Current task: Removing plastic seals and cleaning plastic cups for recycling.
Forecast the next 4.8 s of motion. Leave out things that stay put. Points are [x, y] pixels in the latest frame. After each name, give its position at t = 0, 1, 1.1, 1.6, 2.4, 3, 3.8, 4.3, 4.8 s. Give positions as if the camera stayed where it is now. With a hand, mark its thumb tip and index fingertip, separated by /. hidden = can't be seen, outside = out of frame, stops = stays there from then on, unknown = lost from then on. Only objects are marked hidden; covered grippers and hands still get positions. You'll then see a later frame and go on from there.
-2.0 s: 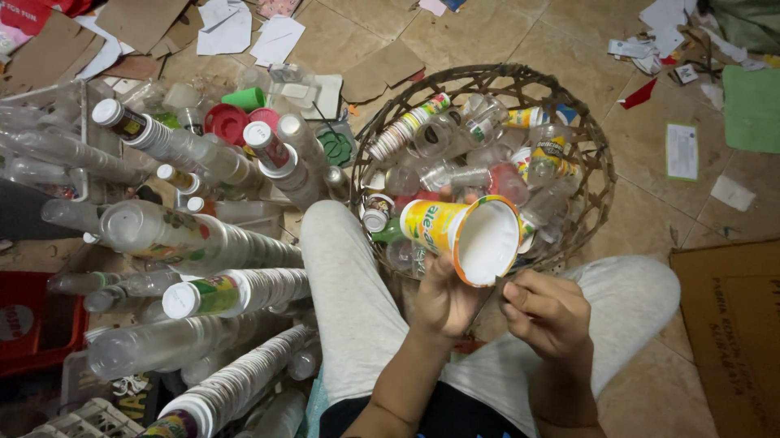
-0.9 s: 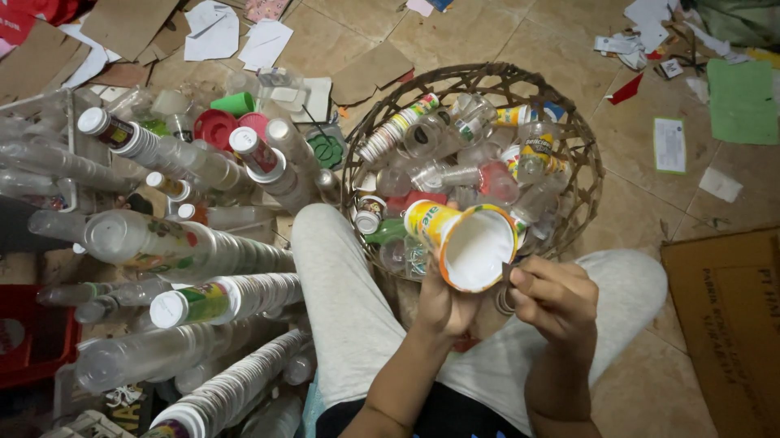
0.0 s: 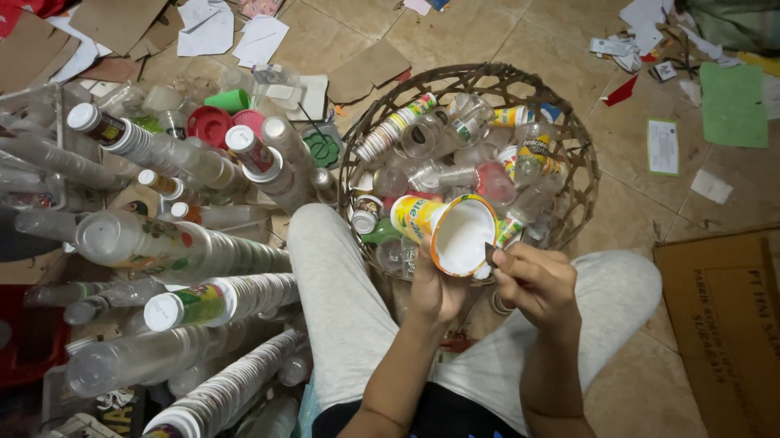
yellow and white plastic cup: [446, 230] [450, 248] [441, 240] [450, 230] [411, 226] [409, 230] [415, 225] [420, 228] [396, 217]
red box cutter: [494, 258] [519, 244] [511, 248] [510, 228] [486, 256] [469, 264] [458, 251] [475, 238] [486, 240]
left hand: [417, 240]/[446, 212] [454, 274]/[439, 214] [442, 265]/[434, 207] [445, 243]/[444, 211] [386, 209]/[411, 193] [383, 210]/[395, 198] [397, 205]/[399, 195] [400, 207]/[405, 204] [369, 198]/[375, 196]
right hand: [494, 271]/[489, 262] [515, 262]/[514, 250] [508, 277]/[510, 268] [504, 248]/[507, 248] [467, 257]/[469, 252] [452, 270]/[457, 270] [454, 255]/[455, 251] [468, 257]/[473, 257] [464, 240]/[470, 236]

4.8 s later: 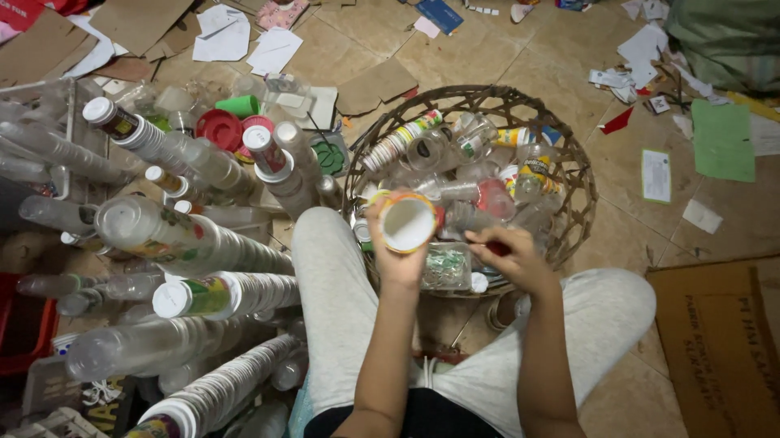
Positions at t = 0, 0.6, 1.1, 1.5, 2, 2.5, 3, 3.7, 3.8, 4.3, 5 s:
yellow and white plastic cup: [405, 219] [397, 219] [406, 216] [406, 217] [432, 229] [429, 231] [426, 228] [450, 246] [439, 243] [431, 249] [436, 253]
red box cutter: [491, 246] [470, 245] [487, 236] [509, 236] [477, 260] [453, 278] [506, 281] [553, 268] [551, 272] [543, 262] [559, 254]
left hand: [379, 198]/[385, 197] [377, 197]/[379, 202] [383, 191]/[391, 193] [384, 193]/[393, 191] [401, 199]/[420, 197] [394, 212]/[415, 200] [393, 210]/[412, 193] [440, 231]/[436, 217] [428, 231]/[421, 216] [422, 236]/[419, 224] [421, 246]/[429, 229]
right hand: [469, 245]/[475, 241] [453, 260]/[452, 242] [466, 241]/[472, 218] [503, 229]/[495, 206] [471, 274]/[468, 267] [456, 287]/[450, 275] [482, 299]/[487, 262] [621, 276]/[605, 233] [618, 273]/[604, 234] [575, 263]/[609, 230] [610, 247]/[640, 225]

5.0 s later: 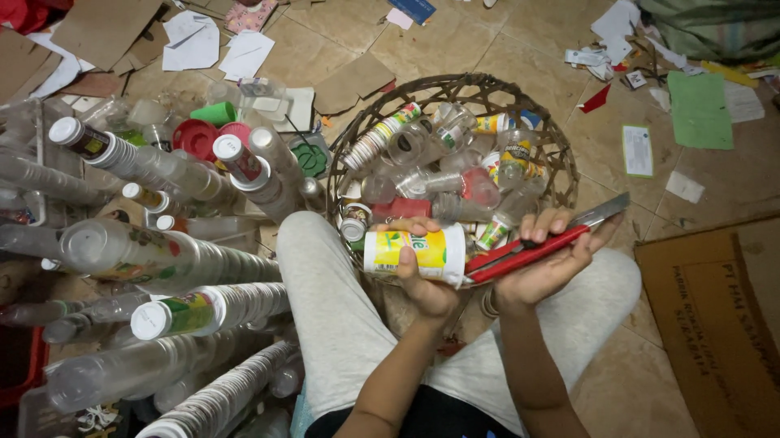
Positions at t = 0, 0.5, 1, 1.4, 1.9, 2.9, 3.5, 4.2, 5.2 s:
yellow and white plastic cup: [416, 253] [416, 251] [435, 223] [446, 221] [471, 226] [492, 192] [482, 200] [469, 191] [468, 194]
red box cutter: [542, 243] [533, 248] [574, 239] [526, 255] [528, 238] [532, 248] [517, 249] [510, 238] [520, 241]
left hand: [399, 248]/[408, 230] [398, 240]/[407, 226] [406, 200]/[428, 188] [438, 221]/[449, 191] [467, 220]/[389, 175] [476, 227]/[457, 214] [480, 230]/[446, 215] [476, 223]/[448, 186] [490, 230]/[455, 210]
right hand: [591, 234]/[619, 209] [581, 242]/[572, 217] [622, 227]/[638, 188] [534, 230]/[574, 181] [499, 227]/[554, 194] [497, 238]/[565, 210] [495, 241]/[545, 206] [482, 229]/[530, 189] [503, 222]/[548, 180]

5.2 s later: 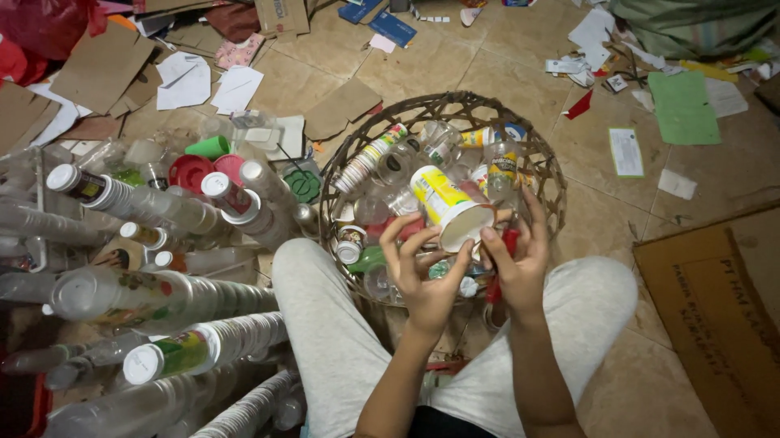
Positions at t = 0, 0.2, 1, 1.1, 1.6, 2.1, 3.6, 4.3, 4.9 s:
yellow and white plastic cup: [450, 208] [451, 204] [439, 204] [436, 203] [430, 202] [434, 204] [390, 215] stops
red box cutter: [506, 249] [505, 249] [496, 246] [496, 246] [493, 246] [494, 249] [457, 252] [456, 241] [460, 234]
left hand: [472, 242]/[436, 224] [466, 238]/[429, 225] [440, 233]/[422, 228] [440, 235]/[423, 229] [445, 236]/[424, 222] [445, 236]/[427, 221] [416, 240]/[372, 238] [428, 237]/[367, 227] [424, 243]/[377, 219]
right hand: [487, 232]/[527, 189] [487, 236]/[524, 189] [473, 243]/[506, 193] [473, 242]/[506, 193] [467, 240]/[502, 189] [463, 247]/[506, 193] [439, 259]/[429, 242] [443, 244]/[433, 227] [444, 235]/[436, 220]

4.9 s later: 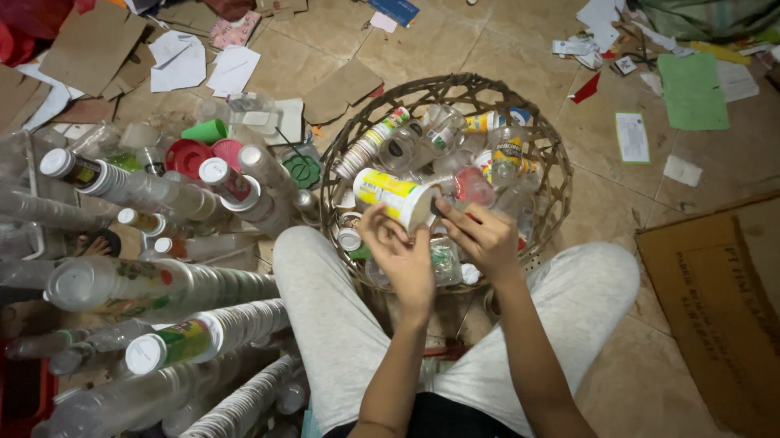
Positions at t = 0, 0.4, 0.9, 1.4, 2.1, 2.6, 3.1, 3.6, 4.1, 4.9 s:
yellow and white plastic cup: [394, 200] [396, 194] [395, 197] [400, 201] [407, 199] [412, 206] [363, 198] [381, 199] [423, 205] [432, 195]
red box cutter: [461, 218] [467, 219] [449, 225] [462, 211] [464, 221] [520, 216] [459, 240] [456, 225] [498, 224] [483, 231]
left hand: [424, 227]/[376, 203] [424, 231]/[409, 198] [397, 214]/[383, 191] [401, 220]/[395, 189] [412, 218]/[399, 183] [409, 225]/[394, 190] [365, 217]/[342, 188] [379, 214]/[359, 182] [416, 221]/[411, 192] [429, 215]/[405, 188]
right hand: [445, 220]/[436, 204] [444, 220]/[437, 207] [432, 227]/[420, 210] [449, 217]/[439, 202] [450, 224]/[441, 212] [502, 211]/[502, 191] [453, 260]/[446, 245] [439, 238]/[449, 225] [474, 221]/[479, 211] [475, 233]/[483, 194]

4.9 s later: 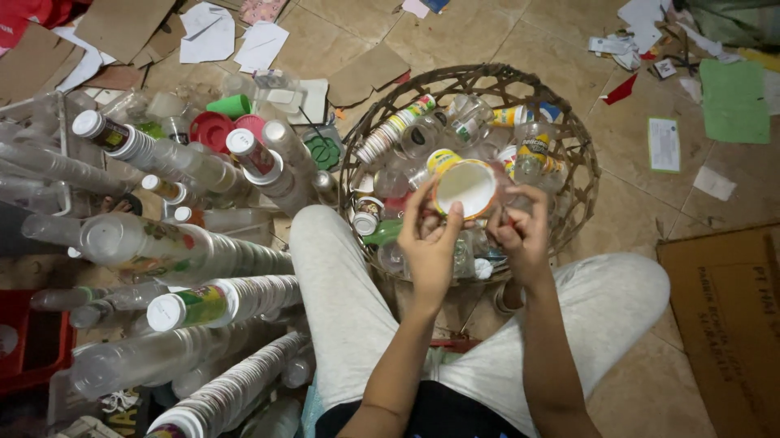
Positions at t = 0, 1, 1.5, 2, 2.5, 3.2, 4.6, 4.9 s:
yellow and white plastic cup: [462, 185] [442, 175] [432, 179] [429, 178] [429, 171] [434, 184] [419, 183] [417, 183]
red box cutter: [509, 225] [495, 227] [478, 223] [487, 229] [499, 211] [485, 220] [502, 226] [491, 234]
left hand: [457, 204]/[434, 176] [445, 206]/[427, 209] [444, 210]/[427, 217] [441, 203]/[420, 209] [442, 209]/[427, 201] [443, 215]/[423, 209] [419, 206]/[395, 205] [416, 204]/[394, 205]
right hand: [502, 226]/[511, 188] [470, 230]/[461, 215] [465, 227]/[460, 210] [470, 226]/[472, 219] [484, 201]/[488, 196] [465, 218]/[467, 211] [482, 231]/[477, 221] [480, 242]/[478, 233]

